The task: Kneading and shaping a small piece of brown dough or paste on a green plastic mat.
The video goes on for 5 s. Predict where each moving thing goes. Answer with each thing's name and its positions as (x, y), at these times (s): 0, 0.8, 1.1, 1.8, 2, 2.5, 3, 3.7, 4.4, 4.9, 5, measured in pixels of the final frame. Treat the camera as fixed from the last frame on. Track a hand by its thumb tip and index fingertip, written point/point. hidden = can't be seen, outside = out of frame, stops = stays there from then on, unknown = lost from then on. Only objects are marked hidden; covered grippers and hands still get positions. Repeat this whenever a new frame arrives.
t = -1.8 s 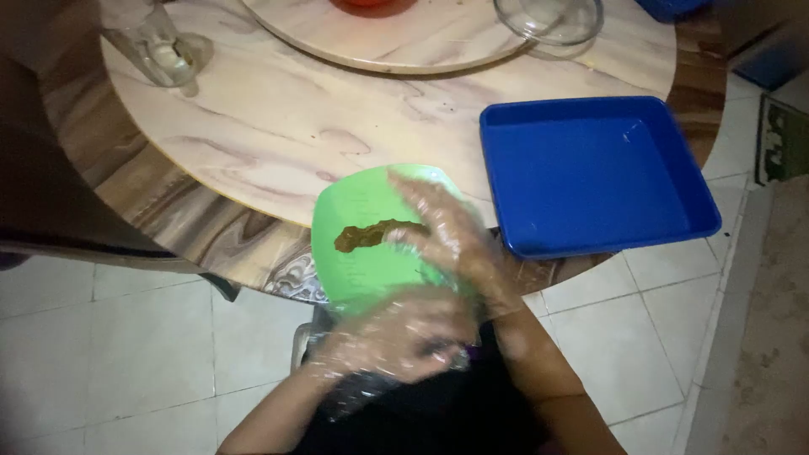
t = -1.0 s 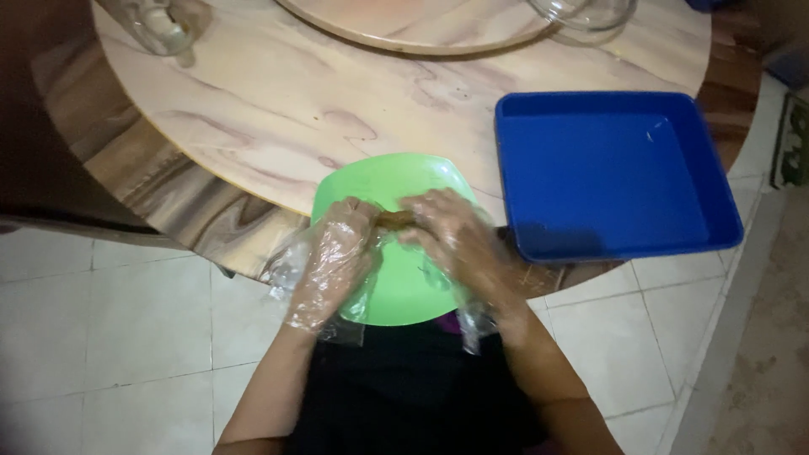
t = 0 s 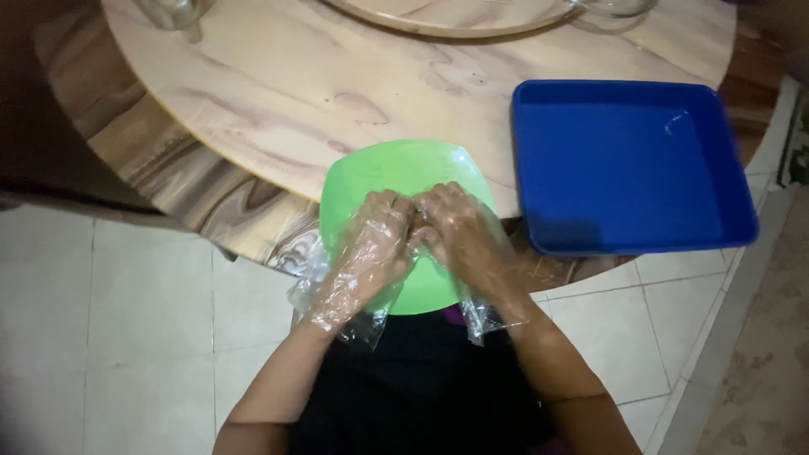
brown dough: (416, 216) (421, 217) (418, 228) (415, 224) (414, 222) (412, 213) (407, 225) (411, 217) (404, 229) (408, 223) (408, 222)
left hand: (428, 231)/(413, 227) (404, 227)/(404, 222) (402, 233)/(394, 234) (416, 241)/(415, 218) (403, 238)/(413, 217) (411, 228)/(414, 193) (421, 254)/(404, 210) (408, 220)/(402, 225) (392, 258)/(395, 218) (408, 232)/(401, 222) (402, 231)/(401, 224)
right hand: (419, 232)/(420, 212) (424, 234)/(424, 197) (426, 258)/(427, 225) (426, 235)/(408, 210) (430, 226)/(406, 209) (424, 240)/(415, 199) (420, 253)/(404, 200) (418, 227)/(417, 218) (426, 249)/(412, 210) (417, 235)/(414, 213) (423, 232)/(416, 216)

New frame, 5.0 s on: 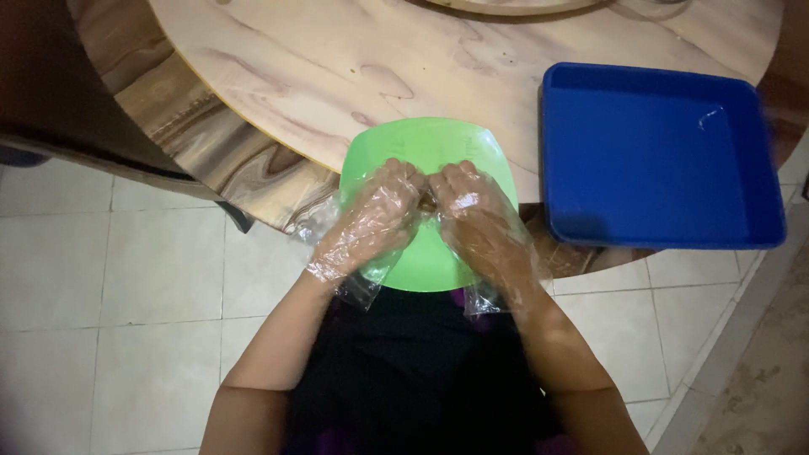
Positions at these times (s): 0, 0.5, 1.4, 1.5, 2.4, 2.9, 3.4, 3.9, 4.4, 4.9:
left hand: (420, 207)/(420, 200) (415, 201)/(417, 204) (419, 213)/(419, 182) (418, 221)/(422, 185) (417, 193)/(420, 196) (394, 218)/(390, 179) (398, 197)/(394, 192) (418, 229)/(397, 210) (434, 218)/(414, 182) (423, 214)/(415, 208)
right hand: (441, 209)/(436, 192) (450, 209)/(439, 198) (440, 227)/(433, 175) (441, 216)/(431, 177) (438, 175)/(438, 183) (464, 202)/(465, 167) (463, 207)/(461, 199) (431, 233)/(429, 206) (420, 217)/(425, 168) (424, 203)/(427, 182)

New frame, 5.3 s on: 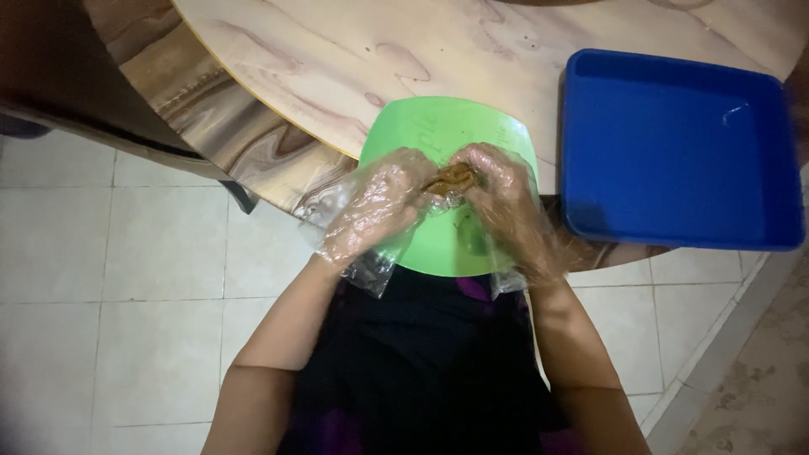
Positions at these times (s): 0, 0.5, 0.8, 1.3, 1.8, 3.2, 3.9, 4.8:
brown dough: (451, 179) (432, 188) (432, 185) (439, 182) (442, 174) (447, 177) (466, 184) (447, 192)
left hand: (427, 202)/(431, 190) (400, 200)/(405, 191) (416, 198)/(417, 173) (432, 180)/(432, 186) (440, 180)/(439, 177) (429, 196)/(433, 168) (455, 178)/(447, 176) (461, 228)/(425, 201)
right hand: (456, 179)/(446, 169) (445, 212)/(434, 165) (437, 210)/(427, 158) (438, 187)/(445, 183) (452, 165)/(447, 159) (464, 192)/(452, 172) (466, 186)/(464, 168) (463, 224)/(471, 190)

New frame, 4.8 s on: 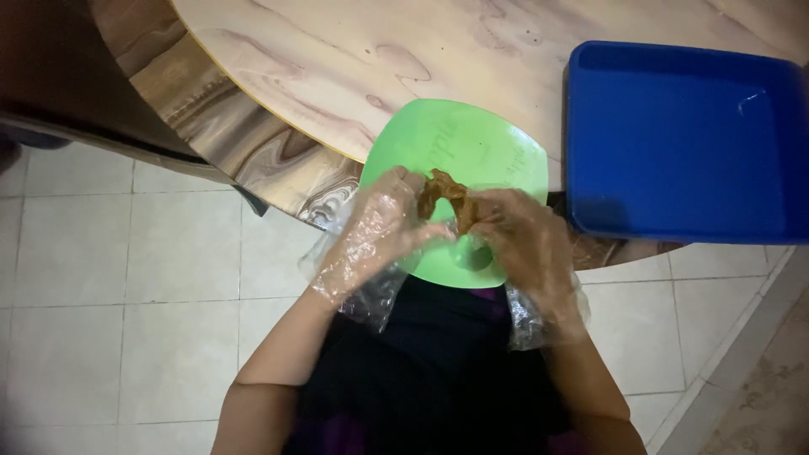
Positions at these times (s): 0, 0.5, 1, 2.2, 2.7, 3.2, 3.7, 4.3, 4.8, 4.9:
brown dough: (446, 192) (453, 199) (455, 195) (439, 186) (443, 185) (432, 184) (447, 187) (461, 187) stops
left hand: (461, 228)/(425, 202) (465, 234)/(447, 190) (458, 230)/(459, 185) (437, 213)/(435, 166) (437, 195)/(435, 185) (420, 215)/(404, 167) (408, 292)/(395, 259) (452, 214)/(449, 178) (440, 194)/(451, 183) (441, 196)/(448, 187)
right hand: (464, 224)/(471, 189) (448, 223)/(449, 165) (452, 203)/(444, 174) (444, 194)/(442, 167) (463, 184)/(452, 186) (449, 184)/(449, 174) (473, 165)/(484, 169) (472, 209)/(471, 173) (468, 194)/(478, 182) (468, 196)/(478, 184)

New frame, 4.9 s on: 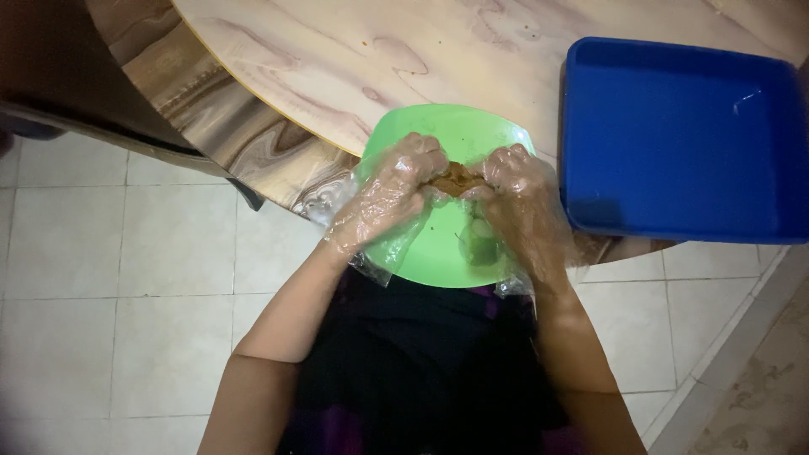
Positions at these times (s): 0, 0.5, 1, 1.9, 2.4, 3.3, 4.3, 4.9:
brown dough: (456, 179) (450, 177) (455, 176) (454, 181) (440, 190) (455, 179) (455, 186) (449, 187)
left hand: (436, 190)/(443, 181) (453, 198)/(446, 170) (456, 188)/(451, 179) (431, 185)/(430, 168) (430, 167)/(437, 157) (446, 187)/(437, 179) (455, 211)/(460, 152) (440, 218)/(449, 152)
right hand: (463, 191)/(473, 179) (457, 192)/(454, 157) (450, 186)/(457, 173) (469, 187)/(471, 177) (459, 191)/(460, 178) (451, 185)/(458, 181) (462, 199)/(461, 175) (469, 209)/(477, 147)

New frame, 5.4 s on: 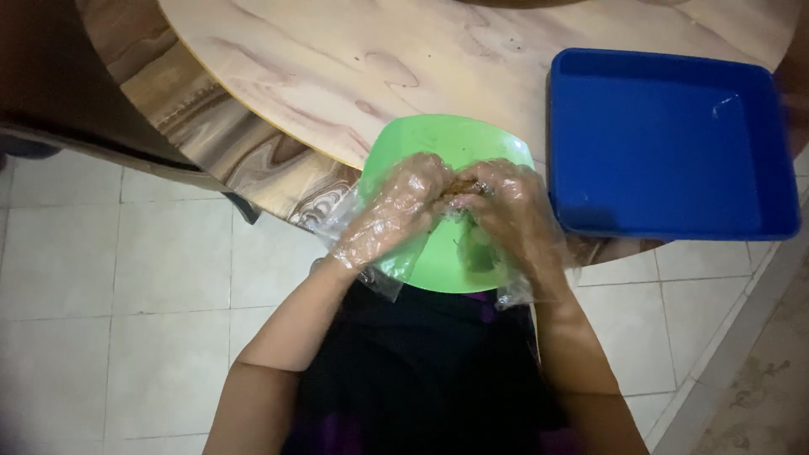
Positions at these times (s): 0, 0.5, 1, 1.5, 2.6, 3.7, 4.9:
brown dough: (460, 187) (447, 198) (440, 188) (438, 185) (454, 183) (413, 182) (451, 186)
left hand: (454, 196)/(451, 195) (435, 235)/(445, 176) (412, 179)/(416, 160) (413, 179)/(430, 168) (440, 188)/(443, 181) (408, 204)/(397, 188) (446, 199)/(444, 189)
right hand: (448, 190)/(454, 178) (468, 201)/(467, 164) (451, 217)/(443, 166) (456, 197)/(451, 180) (465, 192)/(465, 180) (427, 176)/(426, 168) (447, 195)/(454, 182)

